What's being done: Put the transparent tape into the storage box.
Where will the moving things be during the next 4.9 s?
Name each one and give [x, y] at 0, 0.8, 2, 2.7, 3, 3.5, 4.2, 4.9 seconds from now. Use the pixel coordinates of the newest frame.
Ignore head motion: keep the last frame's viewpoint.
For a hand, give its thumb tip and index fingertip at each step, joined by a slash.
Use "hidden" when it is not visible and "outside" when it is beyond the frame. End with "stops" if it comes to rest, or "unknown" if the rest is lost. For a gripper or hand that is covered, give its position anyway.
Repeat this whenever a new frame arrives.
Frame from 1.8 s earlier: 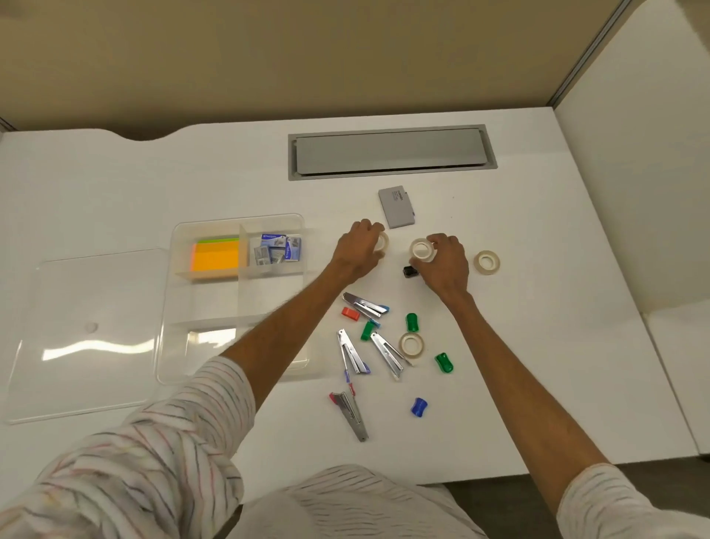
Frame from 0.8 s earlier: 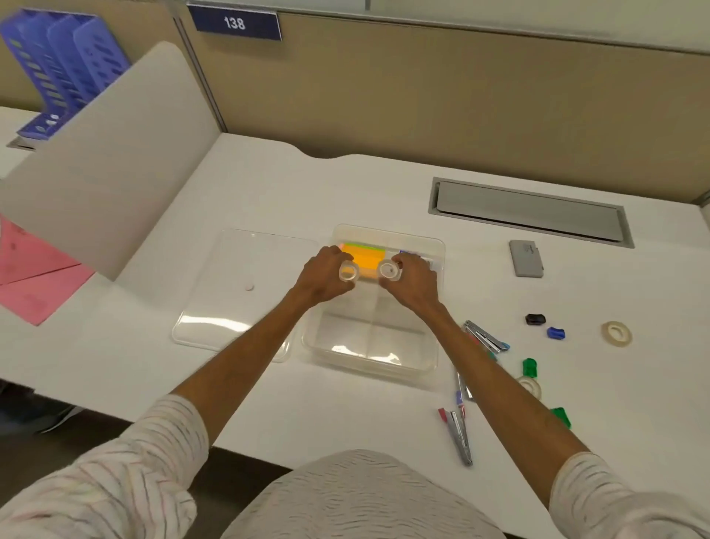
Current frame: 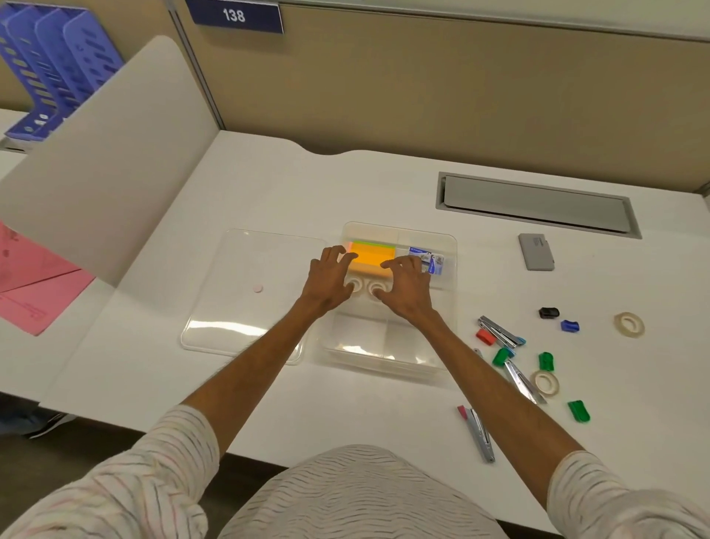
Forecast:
transparent tape roll: [545, 382] hidden [547, 384] [532, 336] [518, 315] [456, 271] [360, 269] [357, 276]
transparent tape roll: [629, 325] [629, 325] [630, 323] [606, 333] [588, 333] [523, 274] [395, 267] [388, 277]
left hand: [352, 284]/[353, 254] [469, 307]/[470, 286] [562, 397]/[533, 368] [546, 348]/[522, 327] [530, 324]/[507, 307] [468, 280]/[450, 264] [366, 280]/[354, 263] [384, 287]/[385, 270]
right hand: [376, 290]/[384, 266] [513, 312]/[519, 301] [611, 345]/[635, 325] [598, 345]/[621, 328] [581, 340]/[607, 335] [515, 280]/[537, 267] [387, 280]/[398, 259] [416, 287]/[425, 268]

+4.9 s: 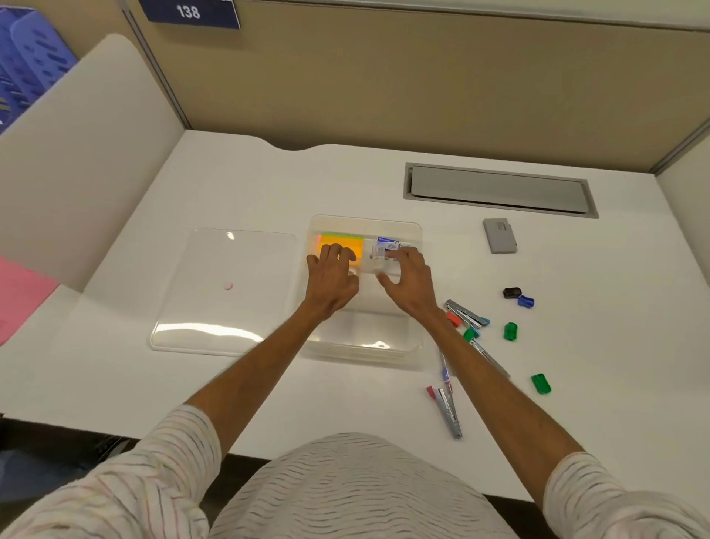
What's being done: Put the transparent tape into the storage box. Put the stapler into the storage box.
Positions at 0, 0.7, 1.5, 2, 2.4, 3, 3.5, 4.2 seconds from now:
silver stapler with light blue tips: [467, 315] [467, 315] [478, 324] [485, 279] [431, 247] [353, 248] [363, 258] [390, 288]
silver stapler: [489, 358] [490, 358] [490, 359] [509, 317] [461, 274] [382, 275] [380, 278] [392, 278]
left hand: [349, 276]/[350, 260] [453, 311]/[455, 296] [461, 318]/[471, 313] [473, 286]/[484, 271] [418, 254]/[429, 237] [346, 255]/[348, 239] [355, 269]/[361, 251] [383, 280]/[396, 258]
right hand: [380, 274]/[389, 255] [474, 333]/[479, 318] [486, 368]/[493, 358] [499, 324]/[511, 325] [453, 283]/[463, 279] [382, 281]/[386, 270] [395, 275]/[392, 262] [434, 274]/[427, 266]

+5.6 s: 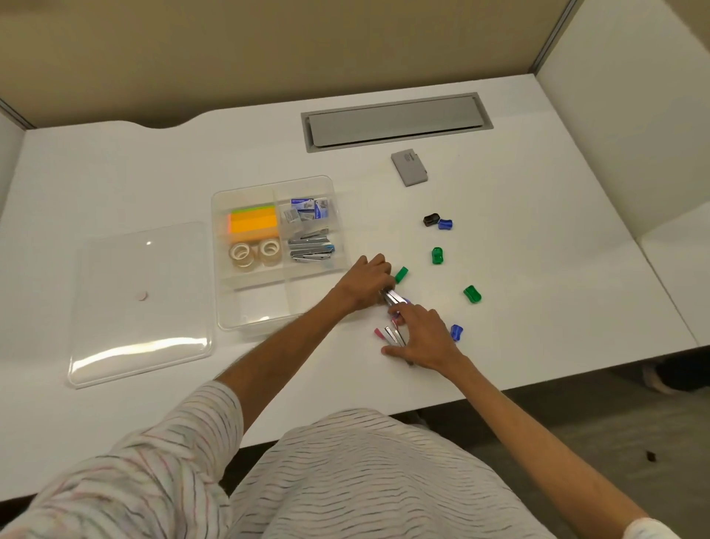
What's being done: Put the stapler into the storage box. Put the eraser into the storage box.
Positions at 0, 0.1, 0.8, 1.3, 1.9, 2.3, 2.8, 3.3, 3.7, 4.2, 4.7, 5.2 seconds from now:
silver stapler with dark blue tips: [395, 299] [395, 296] [338, 217] [262, 216] [308, 232] [321, 235] [309, 236] stops
silver stapler with pink tips: [393, 338] [396, 333] [371, 254] [303, 244] [307, 252] stops
red sharpener: [381, 267] [381, 267] [381, 267] [381, 267] [381, 267] [381, 267] [381, 267] [383, 268] [384, 268] [353, 237] [262, 270] [245, 289]
green sharpener: [401, 275] [401, 275] [401, 275] [401, 275] [401, 275] [401, 275] [401, 275] [401, 275] [404, 272] [380, 244] [290, 265] [262, 282]
left hand: [384, 293]/[392, 283] [386, 288]/[390, 281] [331, 226]/[326, 217] [256, 226]/[250, 222] [296, 238]/[294, 226] [313, 237]/[312, 222] [383, 257]/[384, 242] [381, 273]/[391, 254] [380, 266]/[384, 263] [354, 241]/[352, 225] [259, 270]/[259, 263] [235, 288]/[244, 277]
right hand: [379, 346]/[389, 311] [385, 339]/[393, 307] [365, 262]/[365, 243] [309, 251]/[298, 233] [336, 234]/[325, 219] [375, 239]/[361, 227] [435, 255]/[426, 241] [413, 277]/[408, 256] [406, 274]/[401, 268] [381, 246]/[381, 239] [291, 270]/[291, 261] [259, 284]/[260, 274]

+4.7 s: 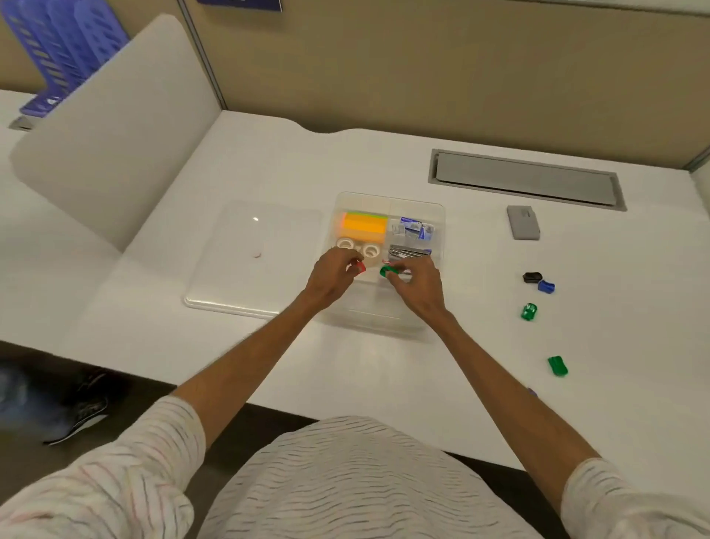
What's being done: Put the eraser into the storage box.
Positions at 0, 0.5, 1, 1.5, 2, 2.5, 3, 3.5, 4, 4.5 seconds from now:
red sharpener: [359, 267] [338, 278] [339, 282] stops
green sharpener: [387, 270] [357, 276] [361, 292] stops
green sharpener: [529, 311] [529, 311] [529, 311] [529, 311] [529, 311] [529, 311] [518, 310] [453, 265] [357, 266] [344, 279]
green sharpener: [558, 366] [558, 366] [558, 366] [558, 366] [558, 366] [561, 366] [557, 341] [481, 274] [389, 265] [369, 278]
left hand: [361, 264]/[361, 259] [334, 272]/[344, 267] [352, 272]/[361, 263] [439, 287]/[444, 282] [495, 314]/[509, 304] [533, 328]/[533, 294] [526, 315]/[521, 299] [461, 272]/[457, 254] [364, 274]/[357, 257] [352, 282]/[339, 253]
right hand: [388, 273]/[389, 266] [355, 277]/[358, 269] [393, 276]/[394, 267] [489, 307]/[489, 298] [551, 356]/[564, 343] [559, 363]/[565, 356] [558, 339]/[568, 324] [480, 275]/[485, 261] [386, 266]/[389, 254] [369, 280]/[371, 262]

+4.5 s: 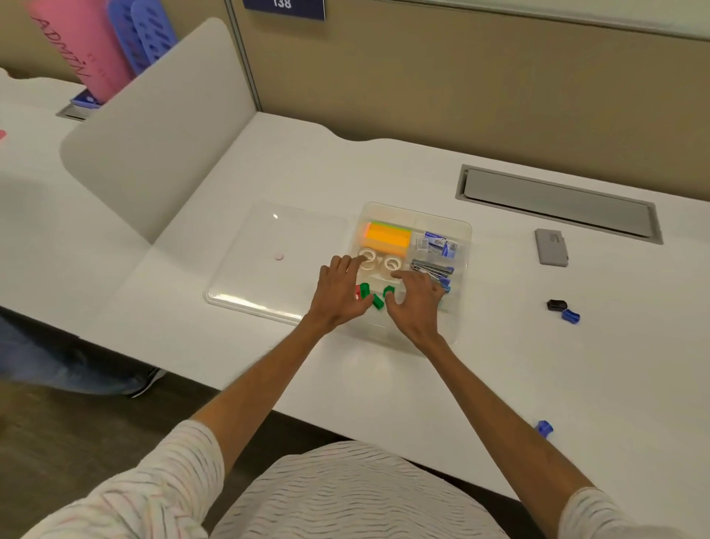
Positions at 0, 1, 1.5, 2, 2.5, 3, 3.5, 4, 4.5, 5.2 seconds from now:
green sharpener: [364, 290] [375, 305] stops
green sharpener: [389, 291] [379, 323] stops
blue sharpener: [544, 428] [544, 428] [544, 428] [570, 417] [607, 382] [597, 345] [539, 302] [452, 274] [395, 293] [386, 292]
blue sharpener: [570, 316] [570, 316] [570, 316] [570, 316] [570, 316] [564, 306] [514, 277] [426, 266] [374, 293] [362, 290]
left hand: [372, 295]/[362, 264] [452, 332]/[466, 320] [500, 361]/[514, 359] [533, 353]/[545, 345] [575, 323]/[582, 301] [565, 306]/[564, 296] [517, 275]/[516, 266] [433, 266]/[426, 260] [382, 293]/[374, 282] [362, 290]/[360, 279]
right hand: [390, 293]/[393, 276] [501, 355]/[505, 341] [532, 409]/[550, 402] [559, 413]/[572, 409] [600, 378]/[610, 374] [590, 343]/[599, 339] [533, 303]/[542, 295] [447, 281]/[454, 268] [388, 296]/[396, 281] [377, 294]/[387, 280]

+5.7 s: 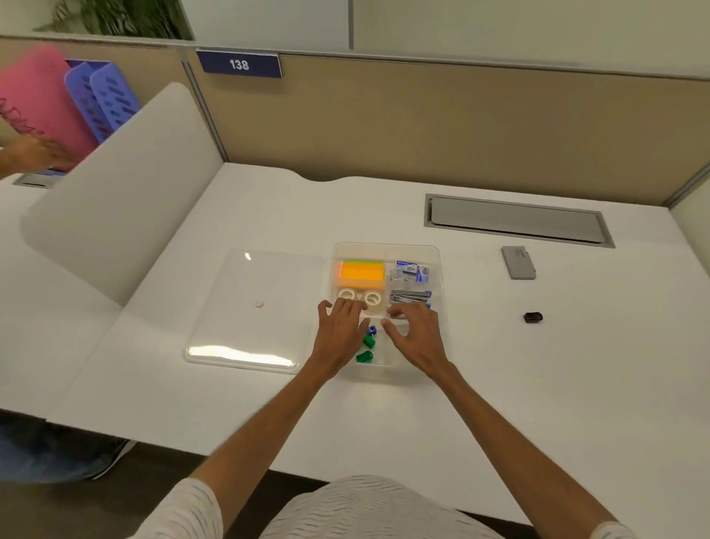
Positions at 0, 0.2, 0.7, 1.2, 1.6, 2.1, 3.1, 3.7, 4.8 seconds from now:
black sharpener: [532, 317] [532, 317] [532, 317] [532, 317] [532, 317] [526, 317] [386, 312] hidden hidden
left hand: [366, 317]/[363, 308] [392, 315]/[389, 305] [457, 317]/[455, 311] [514, 318]/[512, 309] [539, 322]/[530, 299] [527, 317]/[522, 312] [394, 318]/[389, 307] [395, 301]/[401, 297] [497, 272]/[491, 254]
right hand: [384, 321]/[389, 311] [410, 319]/[414, 310] [481, 320]/[483, 315] [555, 325]/[554, 317] [567, 324]/[567, 313] [547, 304]/[544, 295] [398, 310]/[391, 301] [441, 294]/[435, 287] [524, 284]/[550, 273]

